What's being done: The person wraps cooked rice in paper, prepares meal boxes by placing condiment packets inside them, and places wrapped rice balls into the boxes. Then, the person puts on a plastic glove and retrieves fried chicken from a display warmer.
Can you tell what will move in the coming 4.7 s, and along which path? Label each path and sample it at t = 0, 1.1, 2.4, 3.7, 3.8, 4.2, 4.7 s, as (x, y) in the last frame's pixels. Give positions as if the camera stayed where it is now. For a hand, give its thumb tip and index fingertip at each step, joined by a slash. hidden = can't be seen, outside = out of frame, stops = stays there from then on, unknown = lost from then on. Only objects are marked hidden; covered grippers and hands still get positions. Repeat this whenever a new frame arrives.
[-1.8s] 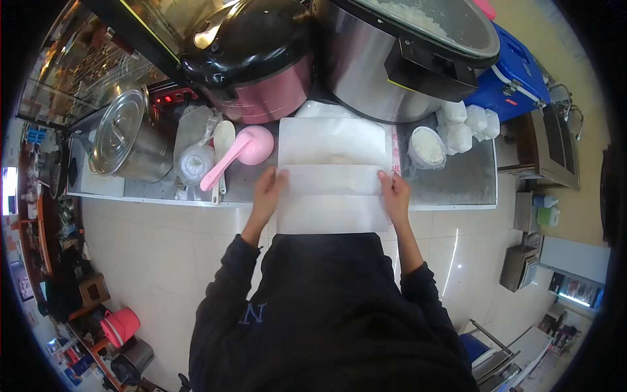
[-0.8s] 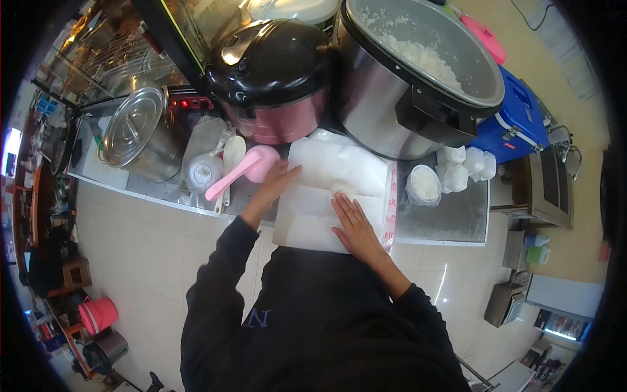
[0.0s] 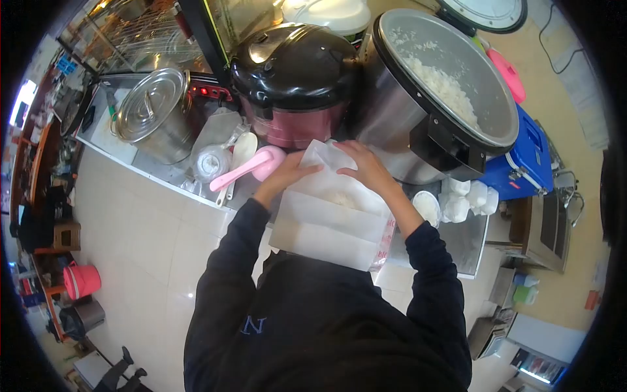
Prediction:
paper-wrapped rice portion: (338, 194) (335, 203) (343, 213) stops
left hand: (321, 165)/(323, 163) (338, 252)/(340, 220) (324, 227)/(330, 205) (323, 199)/(320, 200) (327, 202)/(326, 203) (327, 185)/(330, 178) (323, 208)/(324, 205)
right hand: (340, 172)/(337, 147) (359, 205)/(349, 191) (348, 240)/(354, 223) (362, 211)/(369, 207) (363, 208)/(369, 204) (361, 206)/(366, 186) (359, 218)/(362, 213)

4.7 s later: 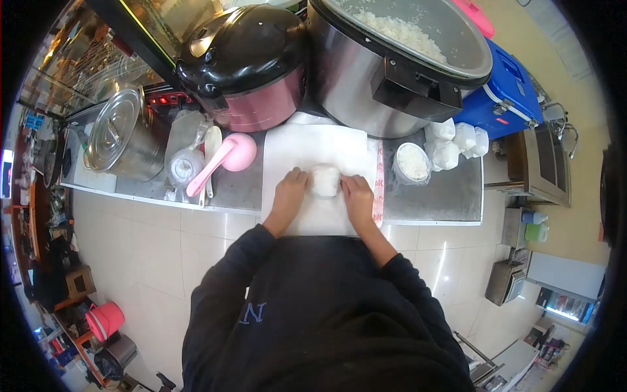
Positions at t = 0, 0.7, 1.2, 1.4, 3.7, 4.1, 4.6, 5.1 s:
paper-wrapped rice portion: (325, 180) (318, 177) (333, 182) (381, 196) (450, 149) (450, 149) hidden hidden
small plastic-lined white bowl: (411, 164) (411, 164) (411, 164) (411, 164) (344, 203) (321, 150) (308, 99) (323, 90)
white rice paddle: hidden hidden hidden hidden hidden (370, 12) (346, 22) outside
left hand: (304, 183)/(304, 180) (306, 202)/(305, 189) (327, 181)/(331, 173) (367, 194)/(367, 186) (325, 156)/(368, 161) (254, 131)/(338, 103) (270, 79)/(301, 67) (310, 70)/(305, 66)
right hand: (343, 185)/(344, 179) (311, 181)/(326, 171) (329, 193)/(350, 168) (368, 208)/(383, 187) (383, 169)/(383, 159) (427, 23)/(431, 18) (366, 45)/(367, 39) (387, 7)/(390, 6)

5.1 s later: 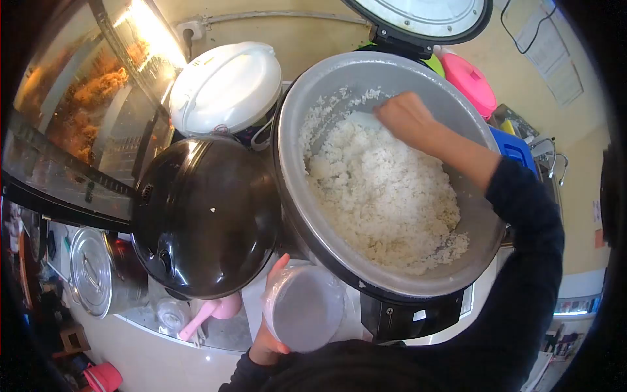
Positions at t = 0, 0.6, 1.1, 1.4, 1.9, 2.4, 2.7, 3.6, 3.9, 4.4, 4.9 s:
small plastic-lined white bowl: (305, 309) (302, 306) (304, 306) (303, 306) (302, 305) (331, 191) (451, 156) (134, 318) (149, 300) (402, 201) (475, 176)
white rice paddle: (364, 120) (337, 144) (326, 152) (350, 149) (372, 175) (458, 126) (589, 132) (337, 171) (358, 181) (487, 114) (592, 188)
molded mound of rice: hidden hidden hidden hidden hidden hidden (478, 152) (138, 318) (153, 301) (424, 201) (490, 166)
left hand: (289, 350)/(281, 256) (285, 346)/(284, 254) (288, 346)/(282, 254) (289, 343)/(281, 254) (292, 351)/(269, 253) (423, 299)/(260, 139) (429, 109)/(442, 101) (120, 382)/(94, 296) (117, 375)/(97, 277) (326, 269)/(363, 137) (431, 128)/(465, 114)
right hand: (383, 118)/(387, 115) (356, 131)/(361, 131) (350, 140)/(350, 139) (362, 139)/(365, 137) (365, 189)/(361, 188) (473, 118)/(458, 115) (564, 117)/(564, 102) (336, 163)/(336, 159) (357, 188)/(353, 185) (491, 111)/(469, 108) (553, 201)/(561, 158)

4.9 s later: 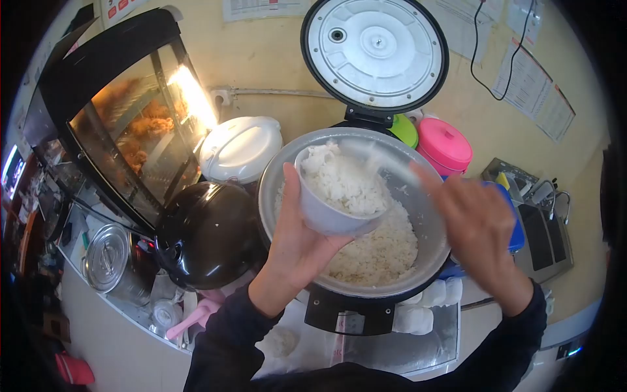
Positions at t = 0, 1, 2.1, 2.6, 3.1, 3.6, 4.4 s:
paper-wrapped rice portion: (279, 342) (279, 342) (279, 342) (279, 342) (277, 355) (274, 356) (277, 344)
small plastic-lined white bowl: (341, 189) (302, 201) (359, 377) (363, 347) stops
white rice paddle: (375, 160) (345, 147) hidden hidden hidden hidden hidden
molded mound of rice: (343, 180) (303, 199) (362, 375) (364, 345) stops
left hand: (280, 161)/(343, 157) (248, 184)/(304, 168) (238, 390)/(233, 359) (256, 383)/(260, 370) (246, 389)/(253, 383) (248, 391)/(252, 383) (229, 344)/(228, 340)
right hand: (443, 204)/(418, 163) (374, 192)/(350, 176) (353, 391)/(370, 348) (302, 387)/(297, 371) outside/(289, 391) outside/(285, 386) (325, 356)/(327, 351)

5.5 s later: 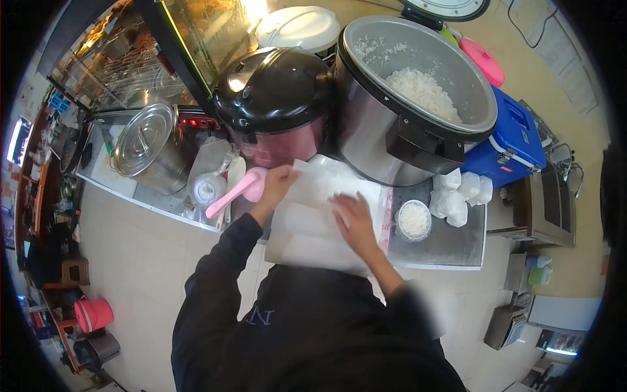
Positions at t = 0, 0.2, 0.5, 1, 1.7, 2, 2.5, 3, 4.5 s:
paper-wrapped rice portion: (324, 206) (325, 205) (324, 209) (320, 223) (322, 219) (323, 223) (325, 217) (328, 211) (324, 211)
left hand: (299, 177)/(298, 173) (296, 184)/(295, 180) (295, 182)/(295, 178) (327, 269)/(333, 237) (313, 243)/(324, 225) (298, 237)/(305, 222) (305, 217)/(304, 214) (313, 198)/(314, 189) (314, 227)/(318, 208)
right hand: (333, 216)/(331, 199) (328, 191)/(329, 171) (336, 194)/(339, 179) (331, 199)/(330, 191) (323, 241)/(325, 219) (338, 248)/(342, 231) (346, 218)/(352, 211) (345, 210)/(349, 198) (318, 224)/(339, 199)

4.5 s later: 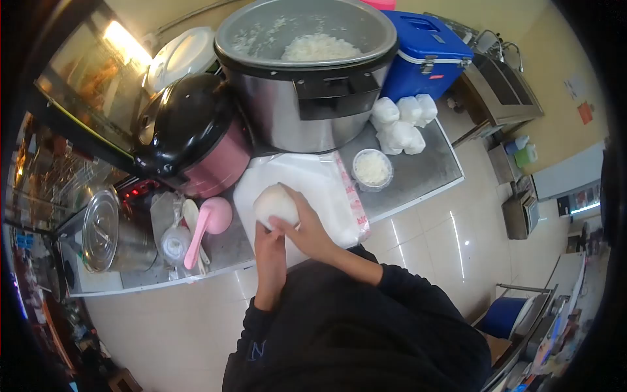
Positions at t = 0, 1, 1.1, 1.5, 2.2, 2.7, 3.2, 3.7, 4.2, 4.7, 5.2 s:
paper-wrapped rice portion: (275, 207) (416, 131) (416, 131) (417, 133) (417, 133) (417, 133) (417, 133) hidden hidden hidden hidden
small plastic-lined white bowl: (371, 170) (378, 166) (378, 166) (413, 167) (319, 181) (374, 168) (359, 156) hidden hidden hidden hidden
molded mound of rice: (371, 168) (368, 174) (367, 176) (400, 182) (289, 202) (289, 202) (289, 202) hidden hidden hidden hidden
flat blue and white meal box: hidden hidden hidden hidden hidden hidden hidden (153, 271) (153, 271) (154, 270) (143, 260)
left hand: (275, 226)/(271, 207) (383, 187)/(370, 141) (382, 186)/(369, 143) (418, 197)/(398, 140) (232, 260)/(204, 244) (296, 210)/(293, 198) (247, 248)/(244, 236) (161, 369)/(158, 365) (148, 327)/(147, 326) (157, 278)/(156, 280) (149, 268)/(149, 268)
right hand: (273, 221)/(283, 188) (420, 125)/(420, 130) (419, 125)/(420, 130) (432, 156)/(410, 152) (329, 167)/(318, 162) (381, 171)/(375, 164) (380, 166)/(386, 160) (164, 301)/(160, 297) (148, 290)/(145, 285) (159, 274)/(159, 271) (144, 269)/(146, 266)

